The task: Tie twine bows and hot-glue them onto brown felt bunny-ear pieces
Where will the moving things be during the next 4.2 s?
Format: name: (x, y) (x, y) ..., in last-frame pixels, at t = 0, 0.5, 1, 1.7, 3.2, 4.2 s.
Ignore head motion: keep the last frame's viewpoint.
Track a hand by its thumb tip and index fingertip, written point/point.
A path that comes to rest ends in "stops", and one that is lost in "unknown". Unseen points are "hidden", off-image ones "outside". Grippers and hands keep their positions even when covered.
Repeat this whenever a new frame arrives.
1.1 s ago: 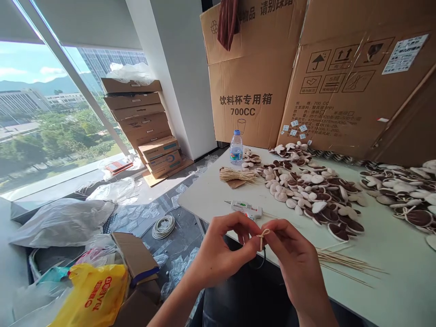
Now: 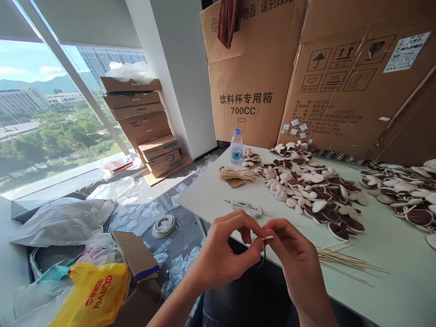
piece of beige twine: (265, 240) (266, 240) (263, 236) (260, 233) stops
left hand: (263, 241)/(267, 242) (263, 241)/(267, 242) (259, 233)/(266, 235) (259, 229)/(260, 233) (251, 228)/(254, 236) (250, 229)/(257, 233)
right hand: (266, 229)/(264, 231) (268, 229)/(266, 230) (264, 232)/(266, 236) (260, 234)/(261, 239) (262, 241)/(263, 254) (266, 231)/(262, 236)

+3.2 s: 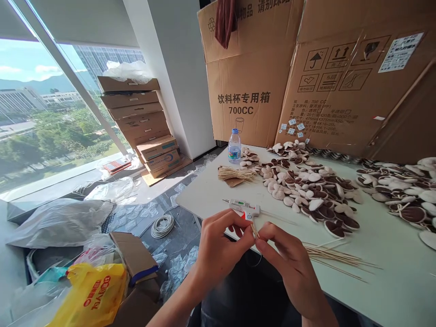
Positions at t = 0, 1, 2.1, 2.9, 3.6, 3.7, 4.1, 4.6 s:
piece of beige twine: (255, 233) (255, 231) (266, 238) (258, 230) (255, 233) (255, 233) (255, 232) (257, 236)
left hand: (247, 226)/(250, 234) (246, 228)/(253, 231) (263, 240)/(265, 242) (261, 233)/(260, 230) (252, 234)/(260, 234) (253, 235)/(260, 234) (252, 236)/(257, 235) (253, 238)/(258, 242)
right hand: (258, 239)/(259, 252) (262, 229)/(258, 234) (270, 226)/(274, 246) (267, 224)/(263, 231) (257, 232)/(257, 235) stops

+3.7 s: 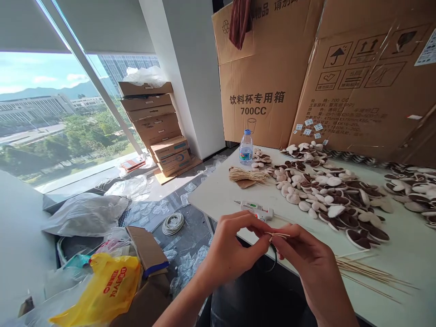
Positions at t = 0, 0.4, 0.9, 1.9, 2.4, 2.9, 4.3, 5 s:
left hand: (269, 238)/(277, 238) (268, 239)/(272, 238) (269, 240)/(274, 245) (267, 244)/(266, 248) (272, 243)/(267, 248) (270, 238)/(273, 244) (266, 241)/(270, 247) (268, 239)/(270, 248)
right hand: (273, 235)/(273, 239) (273, 235)/(273, 238) (274, 237)/(274, 240) (271, 237)/(273, 245) (277, 233)/(277, 239) (277, 231)/(276, 235) (274, 236)/(273, 246) (273, 236)/(273, 251)

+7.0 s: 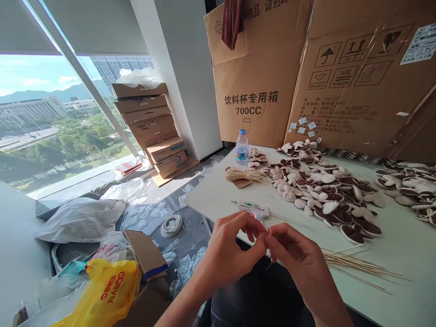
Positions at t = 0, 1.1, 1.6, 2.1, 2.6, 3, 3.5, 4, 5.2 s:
left hand: (261, 238)/(266, 241) (260, 242)/(265, 243) (260, 241)/(265, 242) (259, 238)/(262, 240) (262, 241)/(264, 244) (267, 243)/(272, 240) (265, 239)/(267, 244) (261, 239)/(261, 245) (253, 235)/(255, 238)
right hand: (266, 236)/(266, 244) (265, 233)/(266, 254) (264, 233)/(267, 255) (263, 232)/(265, 254) (265, 233)/(269, 258) (268, 235)/(273, 259) (268, 233)/(272, 255) (264, 234)/(272, 259) (267, 233)/(263, 240)

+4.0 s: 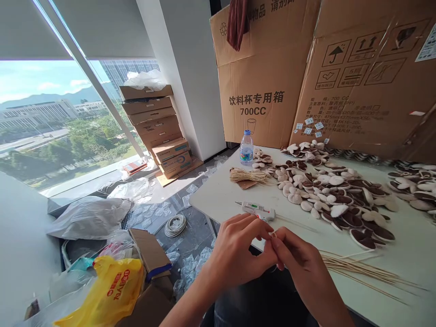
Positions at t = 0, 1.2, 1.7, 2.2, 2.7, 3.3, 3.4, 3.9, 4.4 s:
left hand: (267, 240)/(268, 247) (259, 236)/(261, 240) (263, 234)/(266, 239) (267, 236)/(265, 241) (263, 235)/(267, 224) (267, 233)/(267, 236) (266, 229)/(265, 234) (269, 235)/(276, 240) (266, 232)/(275, 236)
right hand: (271, 235)/(278, 262) (273, 234)/(270, 241) (285, 232)/(276, 234) (280, 233)/(273, 230) (278, 229)/(276, 236) (276, 233)/(276, 242) (278, 232)/(278, 242) (278, 233)/(276, 242) (271, 235)/(273, 250)

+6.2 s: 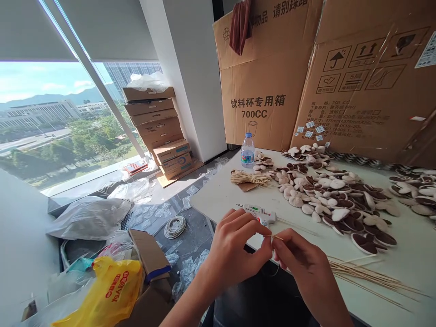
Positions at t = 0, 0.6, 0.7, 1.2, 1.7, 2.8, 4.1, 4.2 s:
left hand: (266, 235)/(271, 241) (264, 234)/(267, 241) (264, 233)/(267, 242) (264, 234)/(271, 242) (263, 232)/(270, 238) (273, 236)/(266, 245) (277, 249)/(273, 253) (278, 250)/(273, 255)
right hand: (273, 239)/(276, 259) (272, 242)/(277, 264) (272, 245)/(278, 267) (274, 246)/(278, 269) (277, 245)/(276, 265) (281, 237)/(275, 237) (278, 239)/(279, 250) (279, 238)/(279, 251)

